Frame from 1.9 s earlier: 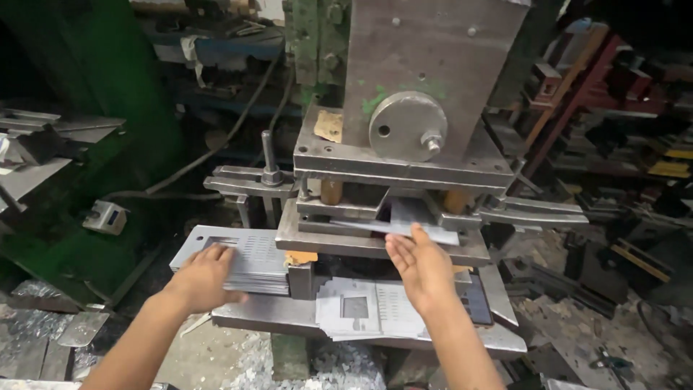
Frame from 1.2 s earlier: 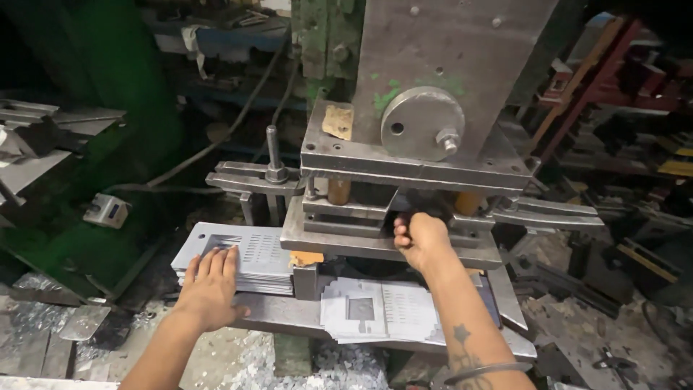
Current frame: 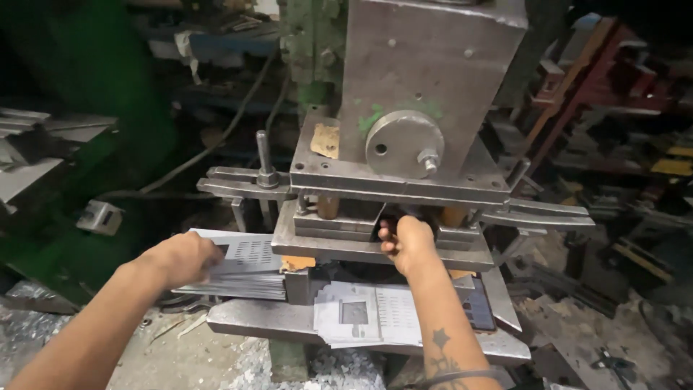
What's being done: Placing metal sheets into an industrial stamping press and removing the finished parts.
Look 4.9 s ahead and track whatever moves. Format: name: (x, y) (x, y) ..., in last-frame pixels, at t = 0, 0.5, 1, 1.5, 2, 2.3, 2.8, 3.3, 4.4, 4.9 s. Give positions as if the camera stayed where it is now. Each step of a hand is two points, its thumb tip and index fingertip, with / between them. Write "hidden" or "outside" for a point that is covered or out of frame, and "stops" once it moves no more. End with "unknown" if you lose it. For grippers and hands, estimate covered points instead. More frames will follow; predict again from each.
slotted metal sheet: (392, 220) (377, 297) (363, 308) (363, 308) (363, 308) (363, 308) (363, 308) (363, 308) hidden hidden
slotted metal sheet: (225, 256) (189, 286) (376, 260) (394, 211) (395, 215) (396, 215) (395, 215) (392, 216) hidden (371, 300)
slotted metal sheet: hidden (230, 248) (230, 248) (230, 248) (230, 248) (230, 248) (230, 248) (231, 250) (361, 294) (389, 210)
left hand: (202, 280)/(216, 261) (160, 340)/(174, 306) (348, 295)/(352, 277) (252, 289)/(237, 238) (241, 311)/(232, 246) (242, 308)/(233, 246) (223, 291)/(232, 247) (210, 274)/(231, 254) (286, 302)/(277, 243) (252, 314)/(224, 247)
right hand: (399, 224)/(390, 218) (405, 326)/(394, 326) (386, 284)/(378, 278) (397, 233)/(392, 235) (402, 216)/(392, 215) (396, 222)/(388, 218) (396, 223)/(387, 220) (398, 219)/(390, 214) (391, 309)/(386, 301) (387, 240)/(377, 241)

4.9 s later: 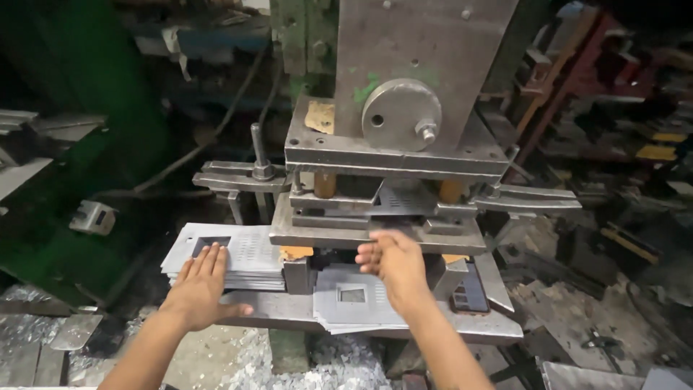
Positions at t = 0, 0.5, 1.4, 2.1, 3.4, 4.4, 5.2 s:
slotted metal sheet: (384, 206) (389, 207) (388, 208) (386, 213) (362, 302) stops
slotted metal sheet: (225, 248) (225, 248) (225, 248) (213, 263) (200, 252) (358, 259) (387, 205)
left hand: (249, 315)/(219, 249) (244, 314)/(216, 249) (239, 294)/(216, 249) (199, 290)/(207, 267) (148, 278)/(128, 287) (275, 268)/(293, 266) (305, 247)/(319, 252)
right hand: (383, 237)/(374, 238) (396, 216)/(387, 212) (391, 218)/(383, 214) (392, 213)/(384, 209) (390, 343)/(382, 350) (368, 315)/(359, 312) (381, 217)/(374, 220)

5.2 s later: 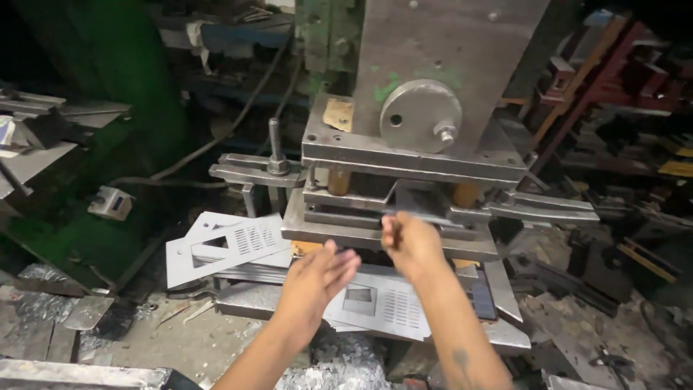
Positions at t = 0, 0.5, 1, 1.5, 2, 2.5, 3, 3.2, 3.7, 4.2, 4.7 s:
slotted metal sheet: (406, 206) (403, 206) (400, 208) (400, 210) (394, 241) (378, 299) stops
slotted metal sheet: (225, 249) (225, 249) (224, 247) (224, 247) (185, 254) (392, 245) (399, 210) (401, 211) (401, 209) (396, 214) (403, 209)
slotted metal sheet: hidden hidden hidden hidden (250, 238) (250, 238) (250, 238) (250, 238) (242, 238) (216, 243) (193, 238)
left hand: (324, 242)/(337, 248) (219, 307)/(233, 308) (171, 271)/(180, 273) (168, 279)/(175, 279) (112, 300)/(126, 298) (322, 247)/(335, 251) (253, 240)/(268, 233) (157, 234)/(163, 229) (177, 249)/(177, 247) (142, 260)/(151, 260) (113, 265)/(122, 260)
right hand: (398, 218)/(391, 219) (404, 214)/(398, 206) (401, 214)/(394, 210) (403, 214)/(395, 208) (415, 266)/(405, 273) (401, 290)/(393, 284) (403, 213)/(396, 207) (403, 214)/(398, 209) (403, 216)/(396, 211) (402, 214)/(393, 210) (403, 218)/(401, 222)

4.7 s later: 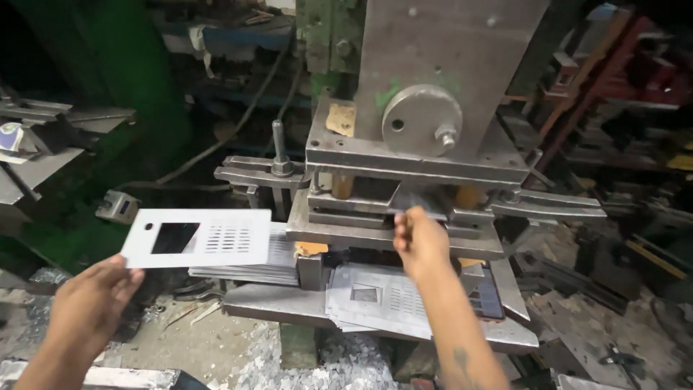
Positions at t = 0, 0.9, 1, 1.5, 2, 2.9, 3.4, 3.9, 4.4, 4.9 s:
slotted metal sheet: (407, 206) (387, 295) (387, 295) (387, 295) (387, 295) hidden hidden hidden hidden hidden
slotted metal sheet: (197, 238) (407, 209) (406, 207) (406, 207) (407, 210) (388, 295) stops
slotted metal sheet: hidden (246, 235) (246, 235) (242, 239) (227, 239) (269, 259) (405, 207) stops
left hand: (122, 265)/(130, 261) (327, 231)/(335, 230) (307, 236)/(314, 233) (185, 238)/(178, 241) (167, 248)/(168, 252) (185, 275)/(204, 279) (331, 238)/(346, 240) (162, 289)/(184, 292) (160, 278)/(168, 278) (163, 283)/(169, 283)
right hand: (408, 214)/(405, 218) (413, 205)/(403, 209) (407, 206)/(398, 206) (408, 212)/(402, 207) (410, 211)/(405, 205) (403, 324)/(396, 335) (408, 208)/(398, 210) (410, 215)/(403, 208) (410, 214)/(402, 208) (409, 207)/(400, 203)

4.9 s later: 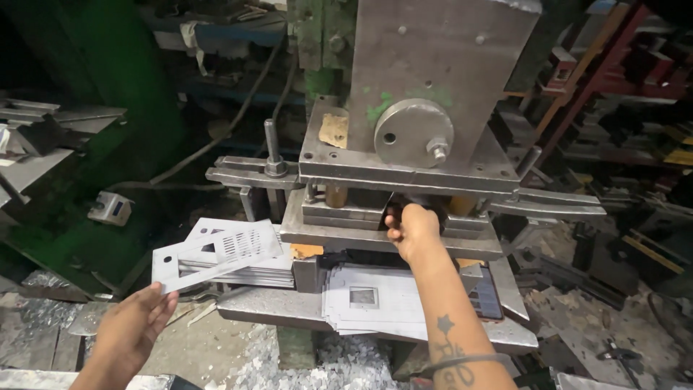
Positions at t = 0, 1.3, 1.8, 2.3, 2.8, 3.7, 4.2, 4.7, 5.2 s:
slotted metal sheet: (400, 212) (383, 299) (383, 299) (383, 299) (383, 299) hidden hidden hidden hidden
slotted metal sheet: (214, 255) (401, 211) (404, 210) (403, 210) (397, 252) (384, 298) stops
slotted metal sheet: hidden (238, 243) (238, 243) (213, 245) (180, 270) (400, 209) stops
slotted metal sheet: hidden hidden hidden hidden (246, 241) (246, 241) (236, 243) (215, 244) (207, 263)
left hand: (156, 289)/(163, 288) (301, 259)/(314, 259) (177, 250)/(160, 259) (153, 269)/(152, 268) (95, 308)/(105, 309) (304, 261)/(317, 261) (176, 247)/(167, 250) (151, 263)/(155, 263) (133, 291)/(145, 294)
right hand: (405, 209)/(396, 205) (402, 212)/(391, 216) (405, 218)/(397, 215) (408, 217)/(400, 210) (422, 282)/(414, 288) (404, 208)/(391, 213) (406, 217)/(398, 214) (407, 216)/(397, 212) (410, 212)/(400, 205)

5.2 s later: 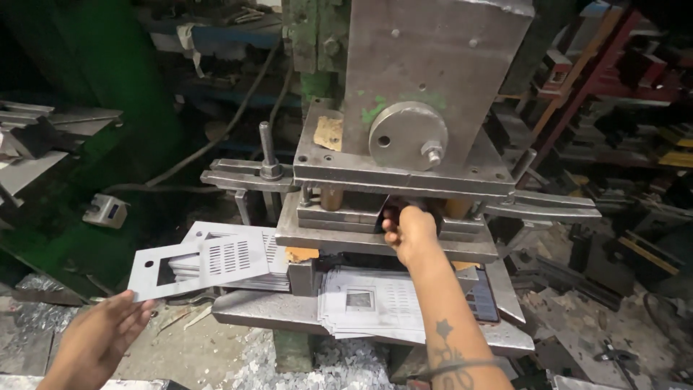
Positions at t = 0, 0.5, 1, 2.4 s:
slotted metal sheet: (395, 213) (387, 283) (377, 300) (377, 300)
slotted metal sheet: (200, 265) (201, 272) (398, 223) (399, 213)
slotted metal sheet: hidden (228, 236) (228, 236) (205, 257)
left hand: (126, 295)/(138, 297) (120, 313)/(133, 311) (327, 241)/(338, 240) (132, 277)/(143, 280)
right hand: (404, 213)/(394, 206) (414, 310)/(406, 312) (405, 250)/(395, 248) (404, 209)/(396, 205)

